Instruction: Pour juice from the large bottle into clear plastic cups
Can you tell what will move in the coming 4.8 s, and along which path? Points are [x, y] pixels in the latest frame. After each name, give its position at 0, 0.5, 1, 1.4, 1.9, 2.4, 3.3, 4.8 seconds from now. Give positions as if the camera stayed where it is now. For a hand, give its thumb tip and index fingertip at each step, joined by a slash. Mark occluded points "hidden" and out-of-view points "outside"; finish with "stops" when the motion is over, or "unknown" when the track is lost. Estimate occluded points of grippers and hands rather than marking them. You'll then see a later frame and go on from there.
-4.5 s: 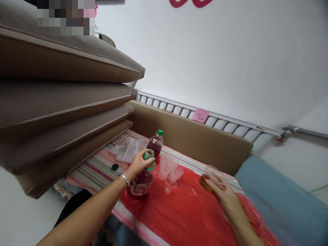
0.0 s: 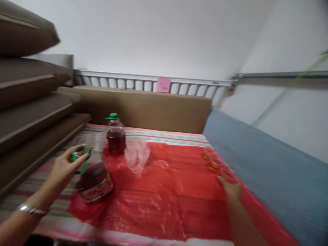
clear plastic cup: hidden hidden [181, 153] [110, 144] [99, 141] [101, 140] [99, 136] [121, 136]

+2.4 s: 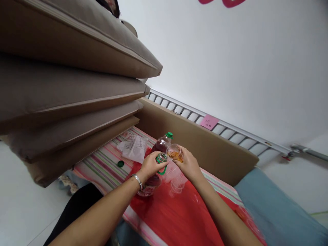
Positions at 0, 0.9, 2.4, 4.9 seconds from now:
clear plastic cup: [175, 154] [176, 151] [190, 159] hidden
left hand: [167, 163]/[164, 155] [167, 163]/[165, 155] [167, 162]/[165, 155] [163, 159]/[157, 154]
right hand: [175, 160]/[176, 146] [178, 156]/[177, 143] [182, 161]/[188, 153] [250, 221]/[260, 228]

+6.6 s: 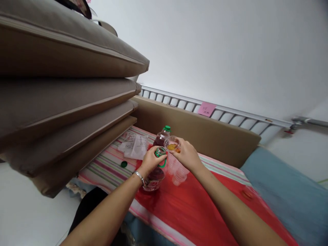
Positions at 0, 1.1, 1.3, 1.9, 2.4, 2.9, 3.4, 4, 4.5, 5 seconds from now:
clear plastic cup: [173, 146] [172, 144] [172, 143] [172, 143] [171, 142] [171, 142] [171, 142] [170, 142] stops
right hand: [172, 150]/[174, 139] [174, 147]/[173, 138] [174, 146]/[173, 137] [174, 145]/[173, 137] [174, 145]/[173, 135] [174, 144]/[172, 136] [174, 144]/[173, 136] [174, 143]/[172, 137] [174, 143]/[171, 137] [172, 141]/[168, 137]

